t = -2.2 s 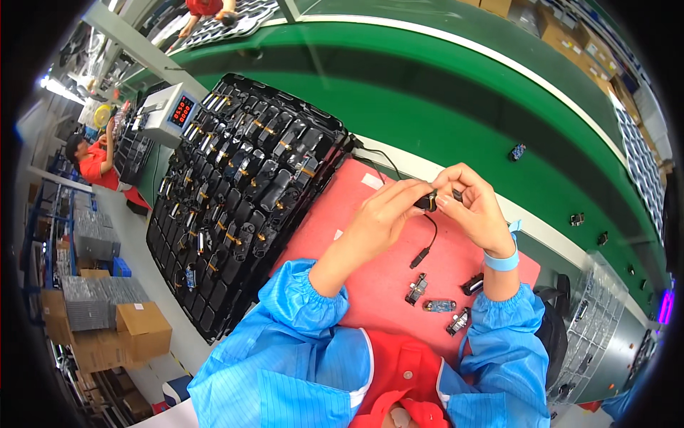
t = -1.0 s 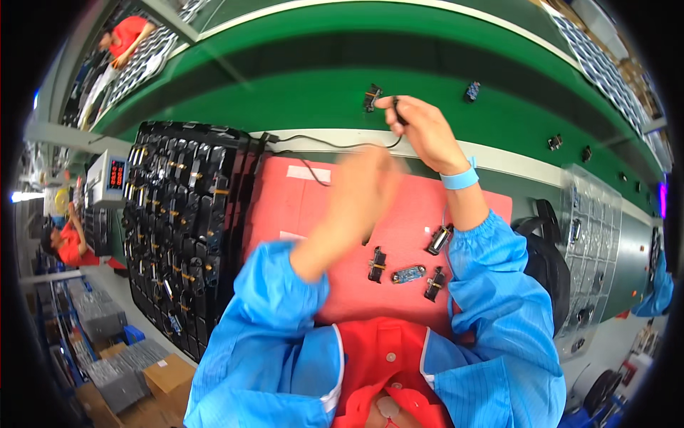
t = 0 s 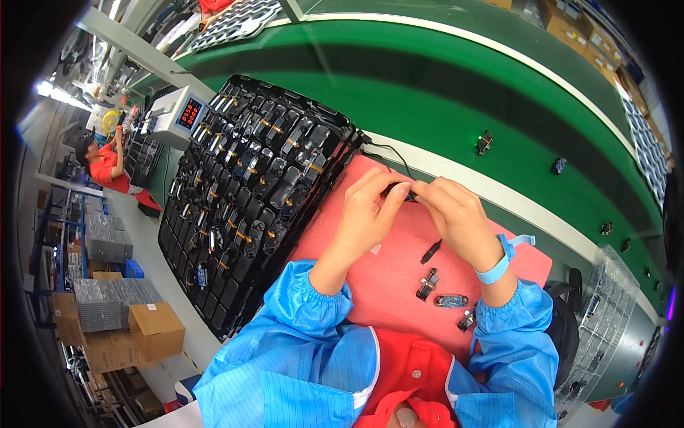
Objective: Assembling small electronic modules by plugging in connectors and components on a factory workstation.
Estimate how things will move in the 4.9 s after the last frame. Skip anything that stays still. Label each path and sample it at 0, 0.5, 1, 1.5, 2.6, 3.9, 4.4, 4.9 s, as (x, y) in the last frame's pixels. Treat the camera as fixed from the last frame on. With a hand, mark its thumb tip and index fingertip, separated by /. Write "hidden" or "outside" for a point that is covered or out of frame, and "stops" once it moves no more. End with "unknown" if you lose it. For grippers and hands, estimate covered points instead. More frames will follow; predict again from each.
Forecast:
small black electronic module: (402, 192) (405, 197) (401, 190) (414, 177) (439, 204) (488, 155) stops
small black electronic module: (468, 319) (468, 319) (468, 319) (468, 319) (468, 319) (413, 198) (398, 192) (409, 178)
black test cable with plug: (418, 193) (427, 190) (435, 187) (443, 184) (467, 193) (440, 175) (413, 197) (434, 183)
left hand: (403, 185)/(404, 182) (400, 189)/(402, 187) (410, 196)/(405, 180) (424, 202)/(410, 165) (430, 213)/(437, 191) (407, 204)/(405, 176) (392, 198)/(394, 172) (409, 203)/(396, 160)
right hand: (426, 200)/(418, 185) (434, 208)/(418, 191) (426, 204)/(414, 192) (434, 187)/(430, 181) (443, 208)/(446, 202) (444, 180)/(433, 172) (422, 202)/(414, 186) (429, 187)/(422, 185)

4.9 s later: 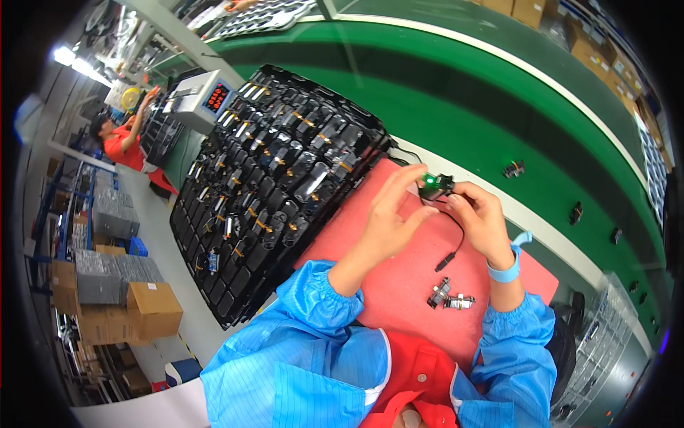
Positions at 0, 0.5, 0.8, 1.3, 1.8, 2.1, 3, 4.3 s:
small black electronic module: (435, 186) (432, 200) (434, 189) (452, 216) (455, 216) (459, 210) (574, 224) (574, 224)
small black electronic module: (460, 302) (460, 302) (460, 302) (460, 302) (460, 302) (460, 302) (472, 282) (433, 215)
black test cable with plug: (457, 194) (459, 205) (467, 198) (477, 210) (480, 209) (486, 208) (473, 182) (451, 215)
left hand: (432, 211)/(425, 168) (437, 206)/(436, 179) (435, 201)/(433, 172) (443, 224)/(451, 202) (444, 224)/(453, 202) (448, 221)/(458, 196) (457, 289)/(459, 271) (420, 211)/(432, 198)
right hand: (452, 197)/(446, 195) (446, 209)/(444, 197) (452, 195)/(451, 185) (455, 219)/(458, 212) (457, 218)/(459, 213) (462, 217)/(465, 207) (478, 185)/(462, 173) (446, 217)/(440, 217)

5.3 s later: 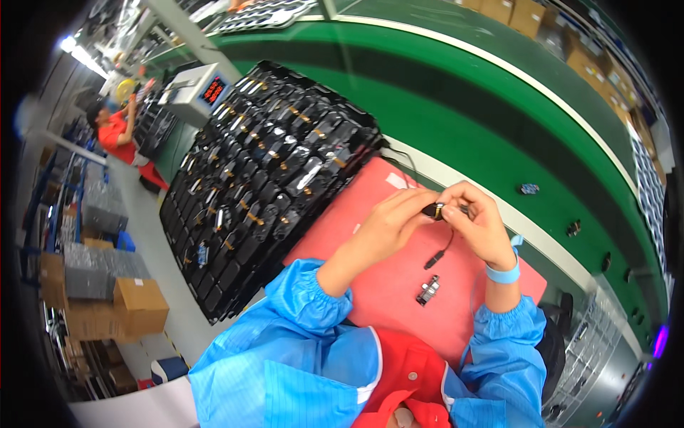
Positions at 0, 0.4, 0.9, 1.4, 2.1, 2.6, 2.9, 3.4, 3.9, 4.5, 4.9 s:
small black electronic module: (434, 211) (439, 219) (467, 174) (538, 220) stops
small black electronic module: (429, 290) (429, 290) (429, 290) (421, 207) (414, 205) (417, 212) (416, 204) (404, 195) (432, 223) (434, 221) (491, 168)
black test cable with plug: (464, 210) (467, 218) (489, 195) (462, 207) (437, 209) (437, 219) (444, 212) (442, 211) (460, 221) (461, 218) (495, 186)
left hand: (427, 216)/(433, 195) (426, 224)/(438, 203) (430, 247)/(419, 232) (419, 220)/(420, 199) (405, 211)/(413, 179) (407, 211)/(428, 190) (389, 187)/(391, 185) (415, 203)/(409, 185) (421, 229)/(433, 206) (422, 227)/(436, 201) (393, 242)/(395, 208)
right hand: (443, 212)/(441, 205) (443, 222)/(445, 215) (467, 189)/(472, 186) (457, 193)/(450, 183) (430, 209)/(424, 199) (427, 218)/(429, 227) (435, 211)/(431, 221) (437, 209)/(435, 195) (440, 230)/(440, 222) (441, 227)/(445, 220) (490, 173)/(492, 169)

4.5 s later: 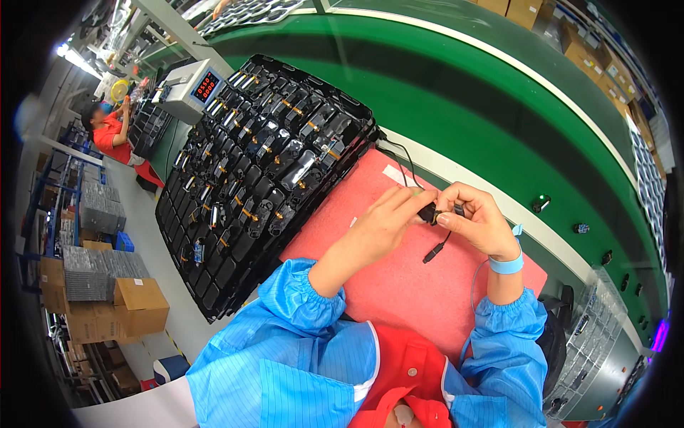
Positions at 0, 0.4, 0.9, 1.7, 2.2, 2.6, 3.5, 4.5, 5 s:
small black electronic module: (429, 213) (487, 157) hidden hidden (517, 194) stops
black test cable with plug: (457, 209) (492, 175) (493, 178) (481, 182) (478, 180) (478, 181) (480, 184) (442, 175) (440, 180)
bunch of small black modules: hidden hidden (210, 242) (225, 224) (215, 219) (210, 218) (416, 236) (411, 247) (411, 247)
left hand: (418, 219)/(431, 192) (388, 235)/(389, 200) (232, 252)/(186, 211) (243, 226)/(212, 198) (223, 225)/(204, 199) (217, 224)/(203, 202) (420, 250)/(434, 212) (426, 155)/(437, 159) (431, 159)/(438, 162)
right hand: (437, 219)/(441, 211) (487, 162)/(488, 159) (480, 165)/(484, 153) (468, 176)/(468, 162) (464, 174)/(466, 163) (464, 173)/(464, 164) (486, 180)/(471, 170) (445, 177)/(441, 167) (440, 181)/(438, 174)

